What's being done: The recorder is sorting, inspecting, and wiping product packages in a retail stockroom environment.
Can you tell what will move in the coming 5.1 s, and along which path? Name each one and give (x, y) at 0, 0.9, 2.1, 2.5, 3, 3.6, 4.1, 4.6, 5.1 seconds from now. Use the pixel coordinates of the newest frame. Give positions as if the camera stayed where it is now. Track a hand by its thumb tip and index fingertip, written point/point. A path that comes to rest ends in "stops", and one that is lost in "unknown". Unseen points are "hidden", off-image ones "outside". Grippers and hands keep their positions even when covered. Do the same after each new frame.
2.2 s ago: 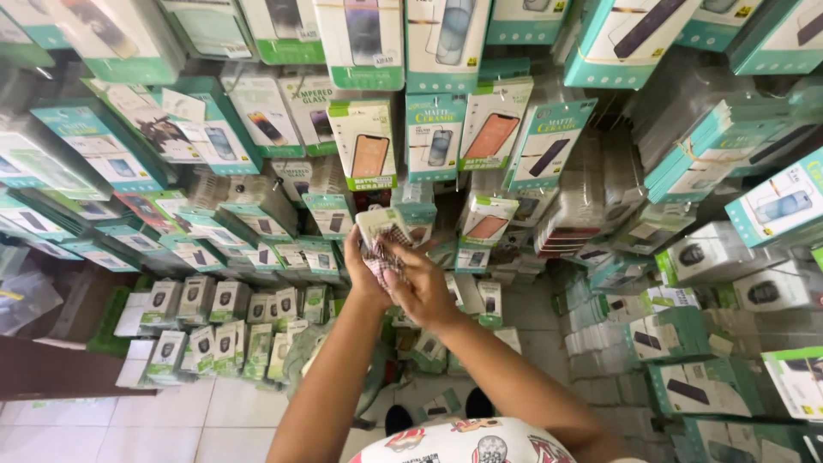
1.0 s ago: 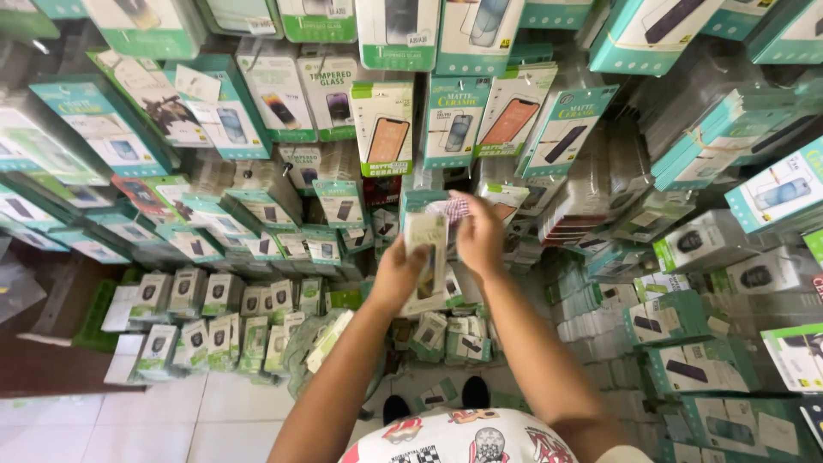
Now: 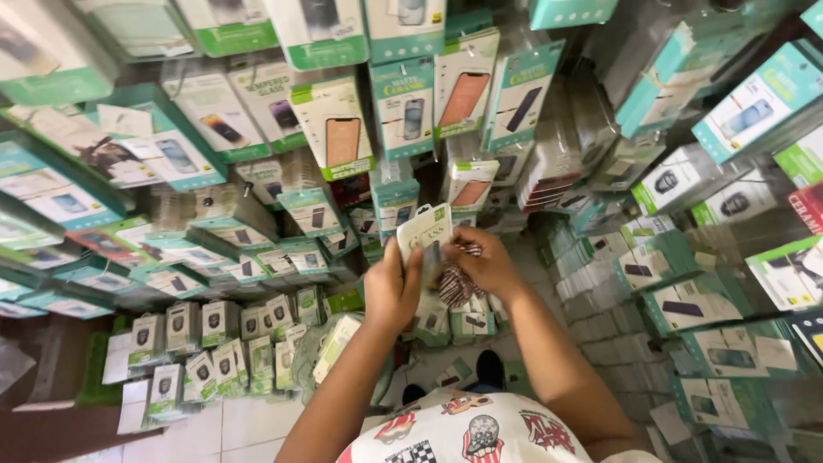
red and white checkered cloth: (457, 279) (649, 128) (557, 90) (592, 137) (582, 112) (571, 84) (564, 203) (551, 293) (547, 311)
white tempered glass package: (426, 247) (612, 92) hidden hidden hidden hidden hidden hidden hidden
white tempered glass package: (336, 347) (336, 347) (336, 347) (336, 347) (336, 347) (336, 347) (345, 338) (352, 339) (353, 333)
left hand: (424, 252)/(409, 242) (461, 274)/(469, 284) (438, 310)/(448, 316) (401, 322)/(405, 323) (403, 347)/(408, 346) (406, 353)/(412, 349) (360, 358)/(346, 347) (365, 362)/(341, 346) (367, 360)/(340, 339)
right hand: (438, 252)/(445, 247) (642, 83)/(654, 67) (560, 28)/(568, 9) (602, 111)/(607, 92) (551, 45)/(563, 37) (568, 37)/(563, 19) (578, 181)/(579, 172) (559, 269)/(555, 262) (555, 286)/(552, 279)

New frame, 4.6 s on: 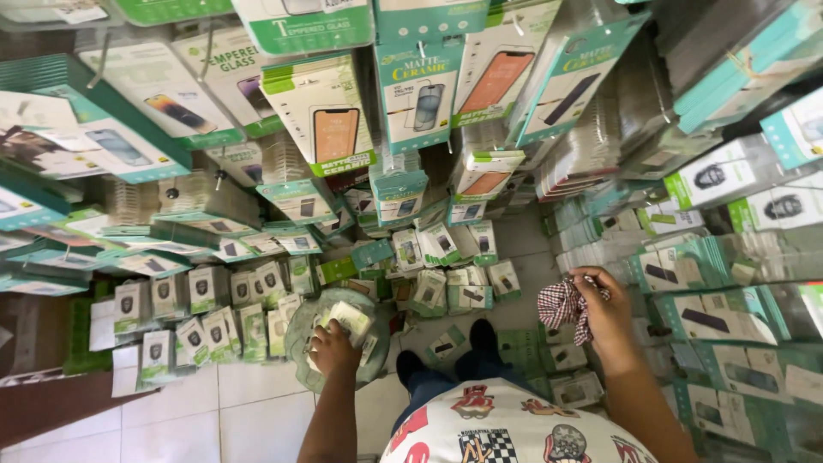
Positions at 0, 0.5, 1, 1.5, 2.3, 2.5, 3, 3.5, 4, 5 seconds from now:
red and white checkered cloth: (563, 305) (556, 324) (544, 350) (518, 347) (460, 292) (443, 284) (526, 236) (582, 242) (605, 235) (528, 273)
white tempered glass package: (345, 323) (347, 321) (335, 336) (329, 343) (442, 331) (448, 292) (557, 282) (617, 238) (615, 224) (516, 235)
left hand: (359, 347)/(334, 331) (360, 347)/(333, 325) (358, 357)/(323, 330) (346, 355)/(320, 329) (421, 297)/(453, 293) (424, 264)/(449, 258) (501, 234)/(538, 235) (542, 198)/(575, 198) (574, 202)/(551, 185) (447, 232)/(467, 209)
right hand: (574, 279)/(571, 271) (569, 298)/(565, 290) (554, 321)/(551, 312) (522, 319)/(520, 308) (467, 278)/(452, 266) (444, 297)/(426, 270) (522, 239)/(518, 201) (567, 239)/(551, 200) (572, 234)/(563, 190) (516, 270)/(481, 250)

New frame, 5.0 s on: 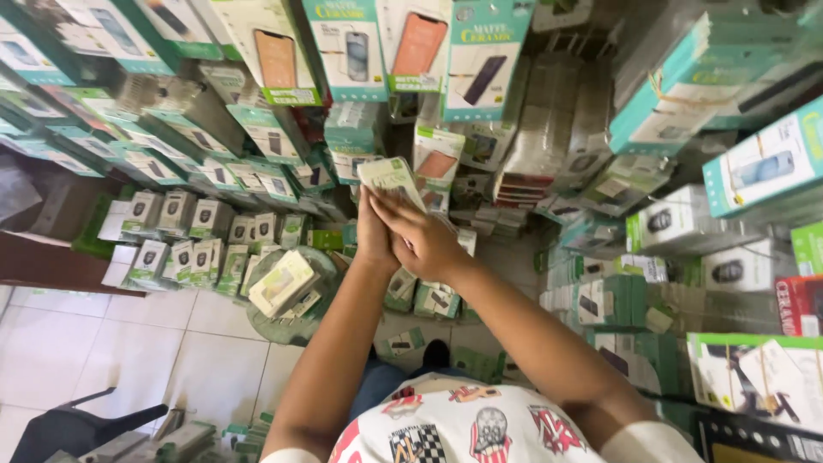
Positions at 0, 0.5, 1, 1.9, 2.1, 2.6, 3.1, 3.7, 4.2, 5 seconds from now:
red and white checkered cloth: (406, 239) (472, 167) (472, 194) (618, 95) (619, 77) (577, 47) hidden hidden hidden (467, 360)
white tempered glass package: (392, 193) (429, 223) (445, 231) (577, 78) (583, 59) hidden hidden hidden hidden hidden
white tempered glass package: (282, 283) (282, 283) (282, 283) (282, 283) (282, 283) (282, 283) (282, 283) (274, 286) (277, 277) (261, 265)
left hand: (358, 187)/(391, 178) (421, 234)/(422, 204) (436, 243)/(430, 235) (426, 268)/(431, 270) (409, 272)/(415, 273) (381, 299)/(390, 300) (334, 319)/(331, 315) (278, 307)/(272, 285) (277, 300)/(264, 271) (243, 271)/(273, 249)
right hand: (398, 234)/(365, 201) (484, 172)/(468, 142) (487, 158)/(470, 190) (609, 51)/(618, 52) (613, 29)/(623, 31) outside unknown

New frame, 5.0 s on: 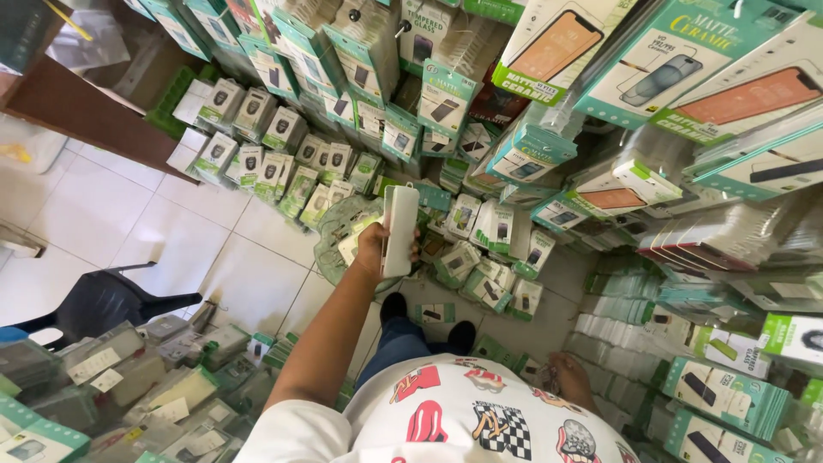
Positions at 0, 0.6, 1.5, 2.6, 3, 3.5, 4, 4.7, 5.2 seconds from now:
red and white checkered cloth: (548, 378) (468, 189) (452, 222) (544, 277) (615, 215) (496, 209) (561, 260) outside outside
white tempered glass package: (400, 231) (457, 208) (457, 235) (526, 217) (499, 236) (485, 222) (522, 235) outside outside
left hand: (384, 234)/(413, 218) (433, 205)/(454, 192) (406, 210)/(452, 190) (535, 226)/(497, 175) (522, 232)/(512, 222) (505, 242)/(508, 228) (543, 231)/(529, 211) (561, 302)/(577, 284) (529, 301)/(544, 283)
right hand: (555, 360)/(549, 358) (452, 181)/(438, 167) (465, 262)/(461, 255) (519, 268)/(516, 241) (626, 185)/(623, 191) (506, 166)/(502, 209) (545, 221)/(547, 232) outside outside

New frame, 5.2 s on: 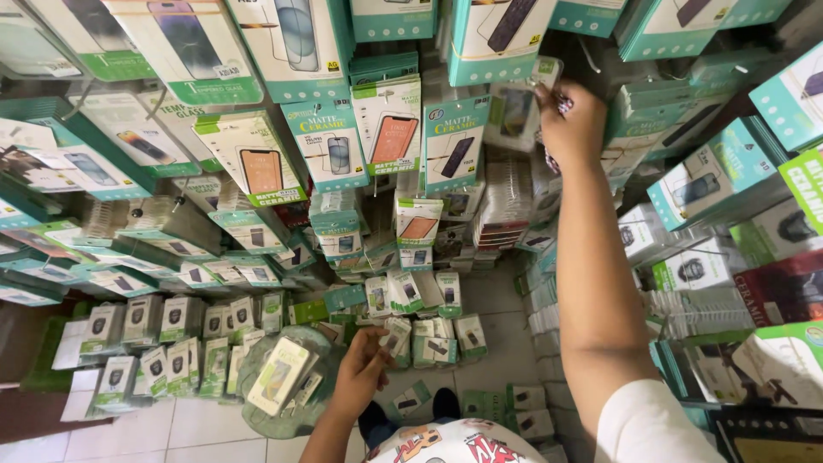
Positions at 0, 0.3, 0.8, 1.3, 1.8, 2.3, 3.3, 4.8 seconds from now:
red and white checkered cloth: (556, 134) (530, 117) (523, 165) (479, 343) (478, 388) (476, 428) (123, 359) (286, 327)
white tempered glass package: (278, 376) (278, 376) (278, 376) (281, 380) (274, 376) (255, 362) (156, 344) (245, 311)
left hand: (382, 355)/(386, 332) (376, 357)/(379, 339) (360, 385)/(362, 374) (300, 402)/(294, 396) (263, 403)/(253, 383) (252, 384)/(221, 359) (98, 386)/(80, 348) (217, 332)/(223, 318)
right hand: (542, 95)/(546, 92) (528, 76)/(534, 57) (554, 95)/(537, 82) (475, 335)/(476, 325) (511, 451)/(510, 450) (464, 393)/(468, 400) (136, 392)/(104, 380) (234, 332)/(248, 310)

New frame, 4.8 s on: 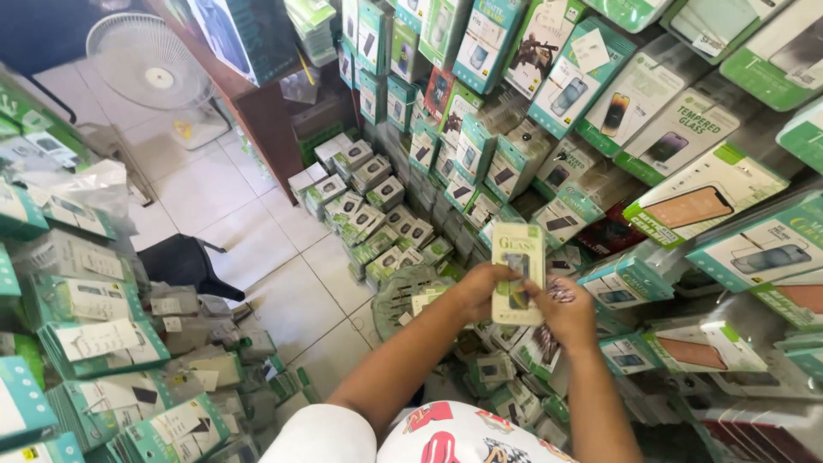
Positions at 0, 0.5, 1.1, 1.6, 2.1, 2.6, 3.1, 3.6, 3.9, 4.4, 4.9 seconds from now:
red and white checkered cloth: (550, 328) (507, 275) (506, 286) (570, 260) (578, 257) (586, 313) (653, 426) outside outside outside outside
white tempered glass package: (518, 273) (498, 249) (508, 248) (558, 273) (558, 276) (544, 289) (636, 379) outside outside outside hidden
left hand: (514, 277)/(519, 270) (486, 215)/(521, 241) (513, 232)/(527, 249) (564, 289)/(560, 290) (556, 292)/(552, 291) (543, 274)/(542, 273) (598, 362)/(599, 361) (613, 432)/(617, 436) (617, 444)/(619, 449) (610, 441)/(606, 447) (560, 403)/(558, 409)
right hand: (518, 288)/(535, 282) (500, 271)/(493, 241) (502, 278)/(486, 254) (578, 234)/(561, 272) (598, 228)/(576, 260) (614, 282)/(597, 299) (639, 388)/(651, 382) outside outside outside outside

